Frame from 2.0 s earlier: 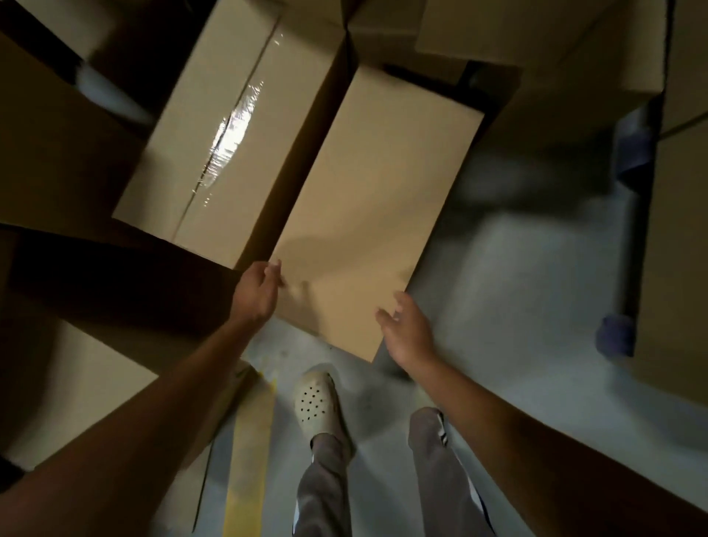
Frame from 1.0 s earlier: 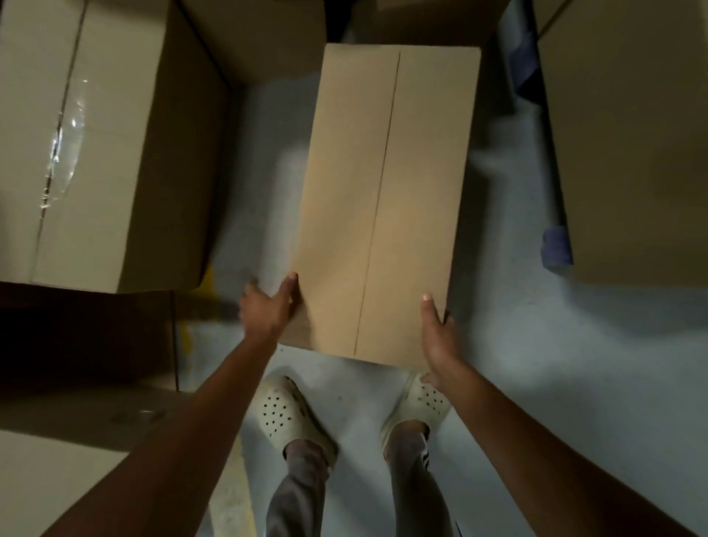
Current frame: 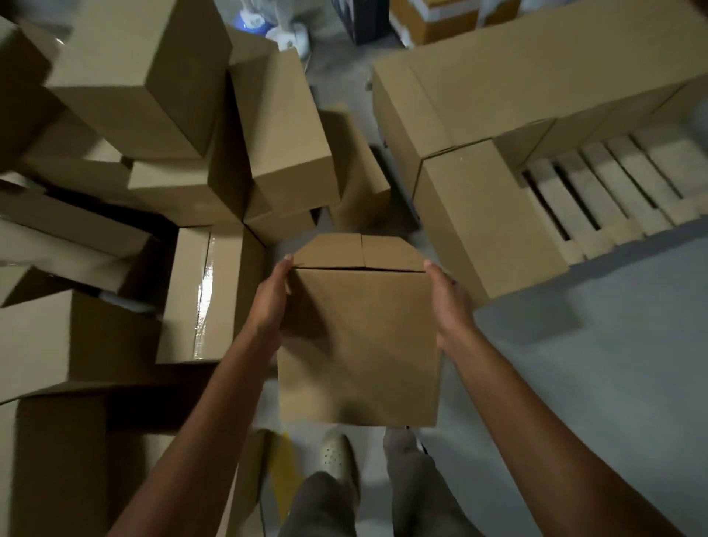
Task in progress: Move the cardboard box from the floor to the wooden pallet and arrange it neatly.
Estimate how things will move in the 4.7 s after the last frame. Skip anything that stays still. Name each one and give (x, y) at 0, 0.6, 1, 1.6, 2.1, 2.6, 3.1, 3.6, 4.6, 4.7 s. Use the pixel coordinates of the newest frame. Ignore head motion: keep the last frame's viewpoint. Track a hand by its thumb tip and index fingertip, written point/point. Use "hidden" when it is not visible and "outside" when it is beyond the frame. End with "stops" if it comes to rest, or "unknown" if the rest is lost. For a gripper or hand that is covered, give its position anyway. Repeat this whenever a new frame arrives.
plain brown cardboard box: (358, 327) (419, 345) outside outside outside outside (695, 136) (592, 202) (559, 202) (559, 200)
left hand: (291, 257)/(304, 275) (309, 356)/(332, 344) outside outside outside outside outside (589, 238)/(594, 244) (548, 258)/(548, 258) (547, 257)/(551, 256)
right hand: (429, 260)/(424, 276) (567, 412)/(556, 398) outside outside outside outside outside (664, 217)/(661, 215) (619, 232)/(620, 227) (619, 232)/(620, 226)

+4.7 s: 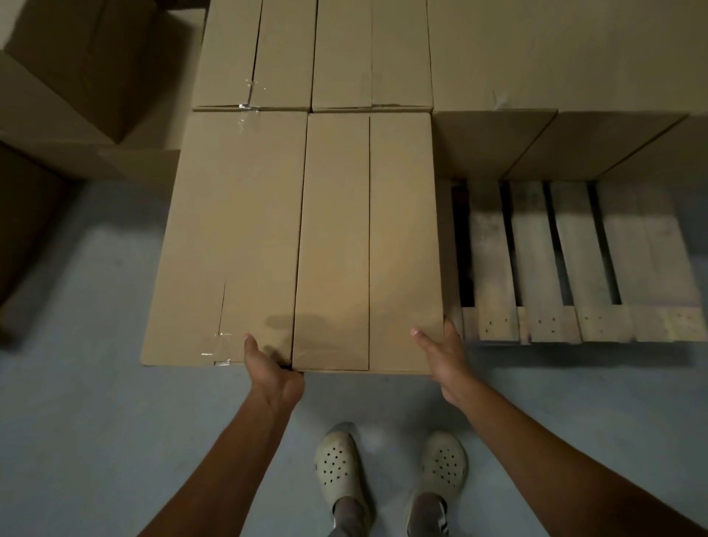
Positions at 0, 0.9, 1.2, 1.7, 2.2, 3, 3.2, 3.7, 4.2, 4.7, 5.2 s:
left hand: (255, 329)/(286, 327) (252, 334)/(286, 333) (294, 349)/(287, 355) (324, 364)/(300, 318) (323, 326)/(273, 253) unknown
right hand: (413, 327)/(440, 317) (413, 336)/(424, 325) (413, 335)/(432, 324) (409, 369)/(420, 319) (403, 331)/(437, 266) unknown

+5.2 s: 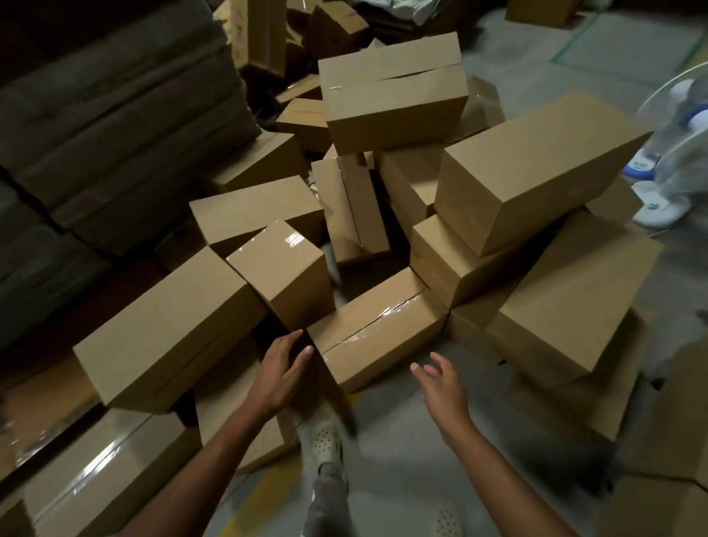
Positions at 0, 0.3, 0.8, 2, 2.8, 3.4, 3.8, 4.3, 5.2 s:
cardboard box with shiny tape along its seam: (377, 329) (377, 329) (388, 334) (404, 345) (373, 383) (380, 370) (384, 394) (477, 536) outside
left hand: (310, 346)/(301, 329) (300, 293)/(299, 290) (321, 303)/(321, 308) (328, 339)/(324, 338) (345, 322)/(337, 335) (305, 291)/(315, 300) (236, 334)/(253, 345) outside unknown
right hand: (412, 367)/(428, 352) (376, 332)/(391, 332) (361, 351)/(369, 358) (366, 372)/(363, 388) (397, 363)/(417, 384) (410, 346)/(415, 355) (362, 465)/(426, 469) outside unknown

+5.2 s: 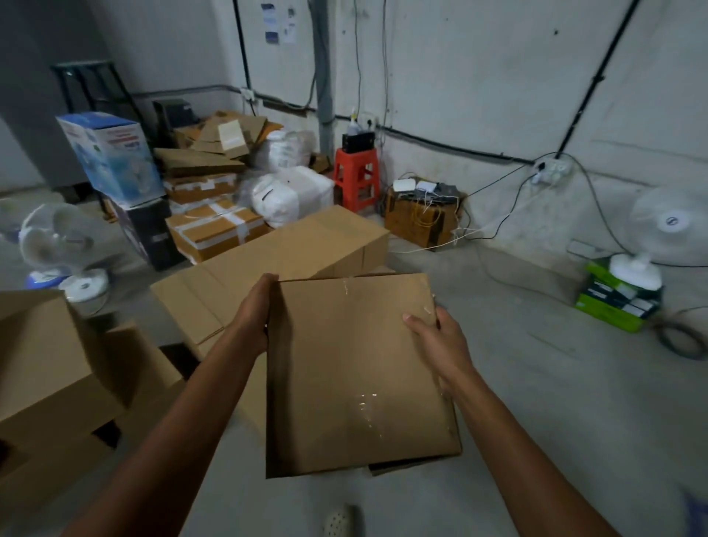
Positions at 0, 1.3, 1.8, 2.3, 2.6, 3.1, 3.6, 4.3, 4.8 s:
cardboard box with shiny tape along its seam: (360, 374) (402, 231) (390, 257) (374, 280) (365, 293) (364, 312) (352, 307) stops
left hand: (280, 274)/(296, 291) (386, 207)/(388, 213) (370, 240)/(372, 248) (374, 281)/(370, 286) (377, 310)/(371, 308) (378, 344)/(379, 341) (362, 345)/(369, 354) (370, 335)/(363, 342) (385, 333)/(360, 331)
right hand: (404, 310)/(412, 304) (432, 187)/(430, 197) (402, 215)/(403, 228) (401, 261)/(400, 263) (402, 284)/(399, 282) (409, 315)/(403, 311) (397, 311)/(392, 308) (395, 315)/(392, 303) (401, 323)/(385, 306)

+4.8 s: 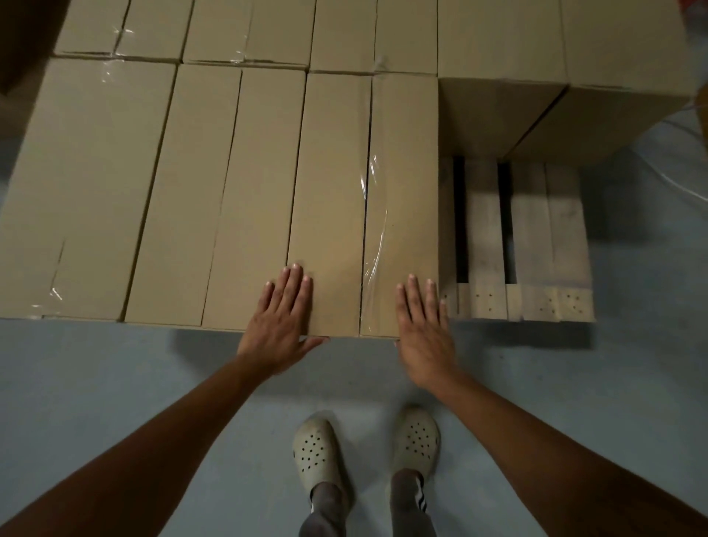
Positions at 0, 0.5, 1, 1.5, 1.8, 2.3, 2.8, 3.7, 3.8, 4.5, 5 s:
left hand: (330, 334)/(302, 278) (318, 244)/(274, 166) unknown
right hand: (406, 339)/(406, 280) (389, 268)/(418, 190) unknown

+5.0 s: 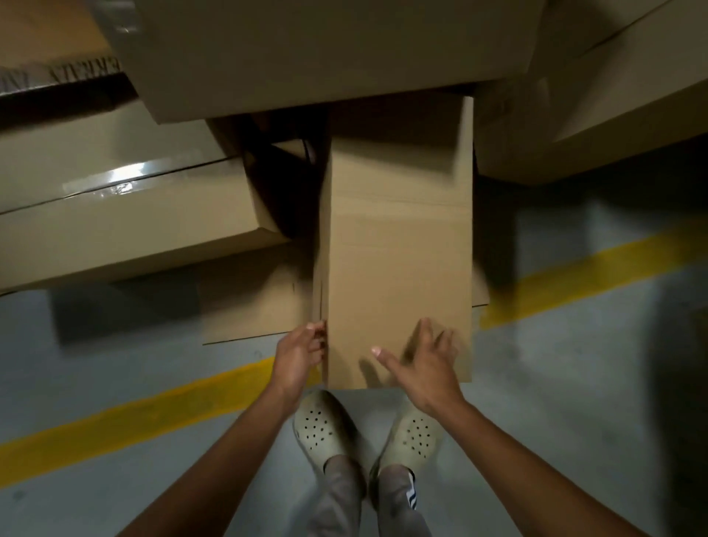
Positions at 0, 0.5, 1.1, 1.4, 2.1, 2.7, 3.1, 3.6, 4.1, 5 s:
cardboard box with a short tape strip: (396, 244) (419, 235) (435, 276) (526, 437) hidden hidden hidden hidden hidden hidden
left hand: (313, 332)/(330, 328) (353, 296)/(345, 316) (352, 268)/(366, 260) unknown
right hand: (376, 348)/(430, 316) (469, 349)/(496, 313) (648, 283)/(553, 290) unknown

